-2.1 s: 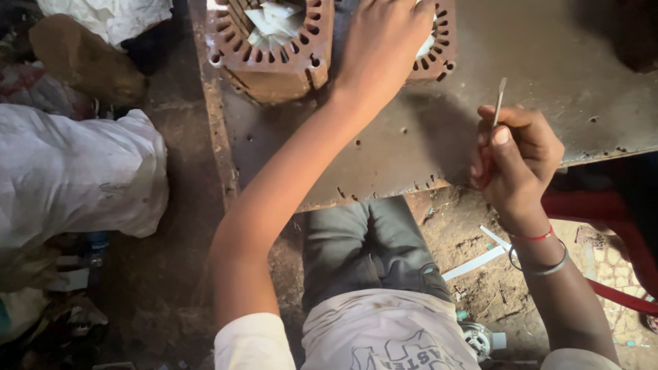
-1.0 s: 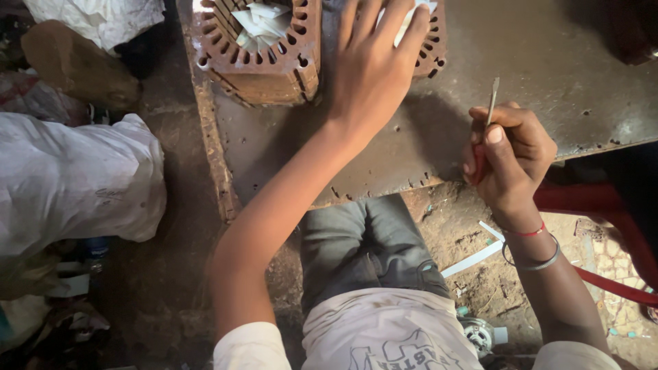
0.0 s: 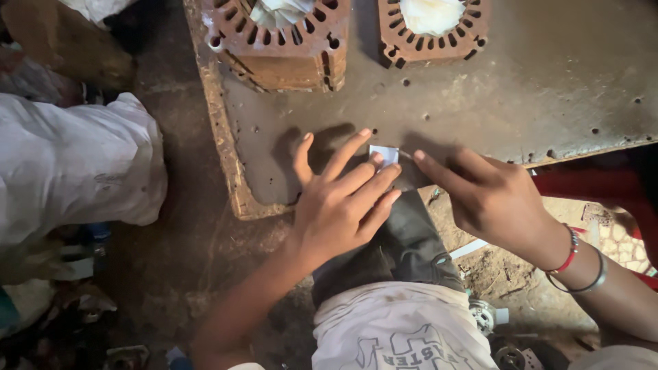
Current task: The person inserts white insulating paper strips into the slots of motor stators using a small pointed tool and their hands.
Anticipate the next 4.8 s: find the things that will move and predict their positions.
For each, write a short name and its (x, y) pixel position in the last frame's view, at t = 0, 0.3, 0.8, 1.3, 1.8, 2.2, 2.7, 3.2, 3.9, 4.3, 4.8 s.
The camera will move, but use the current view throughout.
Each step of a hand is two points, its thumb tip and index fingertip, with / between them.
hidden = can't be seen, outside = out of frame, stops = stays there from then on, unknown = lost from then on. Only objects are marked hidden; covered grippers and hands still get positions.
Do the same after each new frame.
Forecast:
red-handled screwdriver: (410, 156) (414, 152) (406, 185) (426, 173) (397, 172) (391, 185) (468, 118) (487, 114) (518, 119) (520, 116) (435, 147)
white insulating paper piece: (383, 156) (388, 153) (384, 160) (371, 164) (373, 164) (371, 161) (335, 127) hidden hidden hidden hidden
white insulating paper piece: hidden hidden hidden hidden hidden hidden hidden hidden (436, 58) (410, 122) (401, 128)
white insulating paper piece: hidden hidden hidden hidden hidden hidden hidden hidden (438, 53) (407, 105) (405, 104)
left hand: (394, 192)/(395, 169) (390, 190)/(396, 168) (396, 176)/(391, 160) (367, 185)/(380, 170) (366, 206)/(379, 178) (372, 197)/(378, 164) (338, 151)/(351, 142) outside (421, 94)/(435, 69) (404, 148)/(400, 131) (386, 168)/(399, 141)
right hand: (460, 189)/(418, 157) (465, 191)/(424, 153) (455, 199)/(413, 180) (476, 201)/(437, 174) (451, 199)/(408, 167) (443, 198)/(402, 179) (479, 129)/(469, 110) (497, 121)/(488, 106) (528, 122)/(517, 106) (527, 119)/(512, 114) (476, 176)/(449, 146)

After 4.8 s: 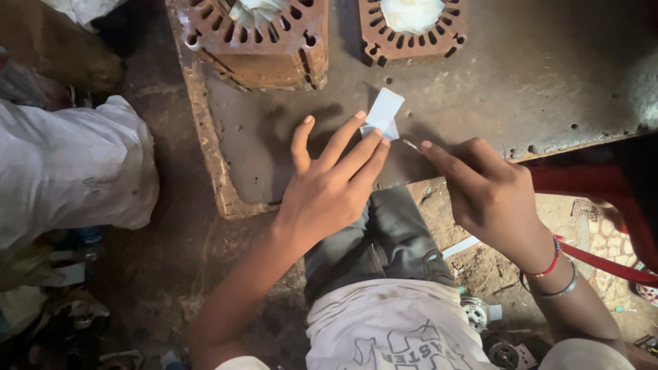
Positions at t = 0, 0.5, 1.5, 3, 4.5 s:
red-handled screwdriver: (415, 147) (397, 78) hidden (396, 156) (412, 190)
white insulating paper piece: (381, 129) (384, 133) (378, 133) (379, 164) (363, 160)
white insulating paper piece: (385, 107) (385, 110) (390, 37) stops
left hand: (369, 168)/(380, 142) (370, 179)/(383, 147) (373, 173)/(379, 137) (370, 194)/(389, 173) (355, 177)/(359, 162)
right hand: (455, 174)/(427, 145) (391, 115)/(403, 100) outside (438, 187)/(405, 156) (460, 207)/(420, 190)

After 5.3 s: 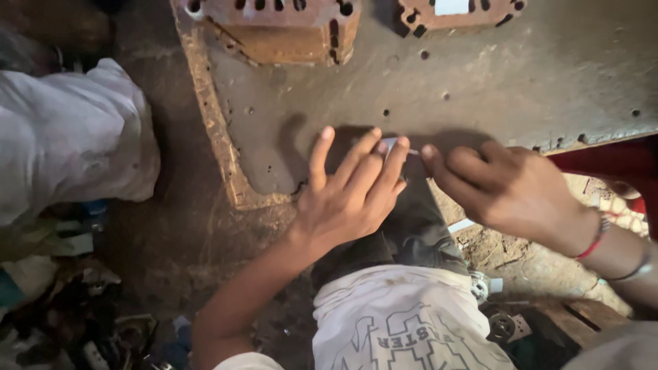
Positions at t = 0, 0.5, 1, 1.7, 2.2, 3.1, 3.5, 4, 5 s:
red-handled screwdriver: (415, 152) (516, 136) (521, 135) (528, 139) (530, 140) (427, 139) (426, 132) (421, 139) (410, 152)
white insulating paper piece: (391, 147) (370, 150) hidden hidden hidden hidden hidden hidden hidden
white insulating paper piece: hidden hidden hidden hidden (462, 23) (395, 143) (402, 139) (386, 145) (390, 155)
left hand: (395, 178)/(402, 144) (369, 161)/(379, 152) unknown
right hand: (469, 181)/(427, 151) (527, 147)/(517, 125) (526, 150)/(520, 128) (534, 153)/(518, 134) (537, 150)/(521, 132) (477, 174)/(446, 142) (475, 181)/(435, 139) (458, 225)/(424, 208) (460, 189)/(421, 150)

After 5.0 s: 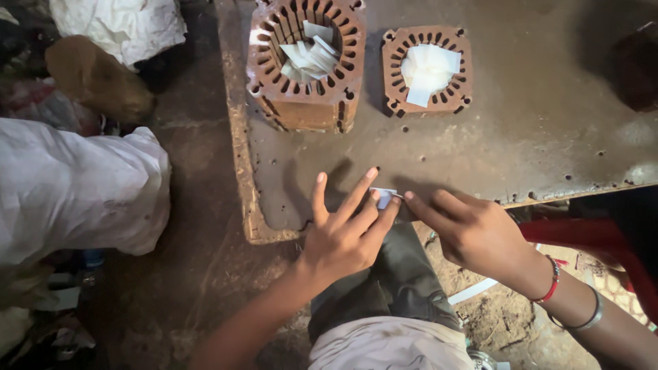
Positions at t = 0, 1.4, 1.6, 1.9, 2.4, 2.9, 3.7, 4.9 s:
red-handled screwdriver: (401, 196) (485, 174) (499, 180) (576, 174) (458, 205) (420, 194) hidden (408, 201)
white insulating paper piece: (445, 61) (445, 61) (445, 61) (445, 61) (400, 190) (401, 182) (390, 195) (386, 180)
right hand: (444, 229)/(409, 194) (491, 189)/(485, 168) (509, 191)/(506, 175) (579, 176)/(575, 167) (484, 225)/(471, 202) (468, 225)/(429, 190) (457, 277)/(425, 257) (460, 228)/(419, 194)

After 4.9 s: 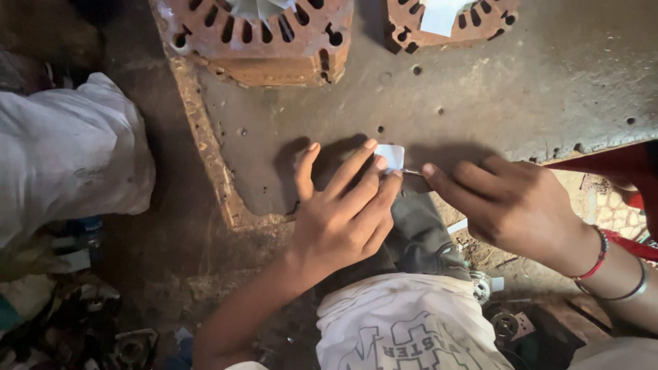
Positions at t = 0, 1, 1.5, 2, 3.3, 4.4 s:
red-handled screwdriver: (415, 173) (509, 151) (523, 150) (526, 158) (417, 185) (423, 167)
white insulating paper piece: (438, 20) (438, 20) (438, 20) (400, 122) (397, 163) (394, 169)
white insulating paper piece: (389, 158) (329, 126) hidden hidden hidden hidden
left hand: (387, 203)/(394, 175) (339, 156)/(345, 139) (391, 65)/(424, 41) (396, 167)/(401, 155) (401, 202)/(403, 176) (385, 206)/(401, 185)
right hand: (477, 203)/(430, 167) (522, 167)/(512, 145) (531, 169)/(523, 140) (534, 169)/(519, 147) (478, 209)/(428, 183) (476, 201)/(433, 169)

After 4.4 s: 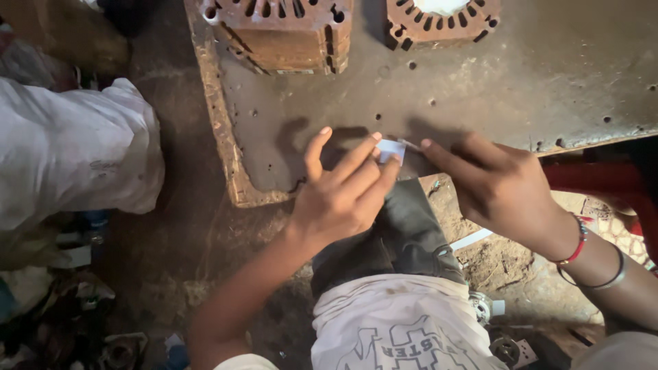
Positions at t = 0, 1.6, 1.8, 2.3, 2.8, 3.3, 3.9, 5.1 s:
red-handled screwdriver: (415, 146) (499, 118) (501, 120) (502, 120) (504, 122) (502, 121) (429, 138) (426, 185)
white insulating paper piece: hidden hidden hidden hidden hidden (428, 103) (397, 143) (385, 150)
right hand: (465, 179)/(424, 145) (507, 134)/(497, 114) (508, 135)/(499, 115) (510, 133)/(499, 116) (511, 135)/(500, 119) (511, 133)/(501, 120) (477, 169)/(442, 136) (475, 204)/(438, 182)

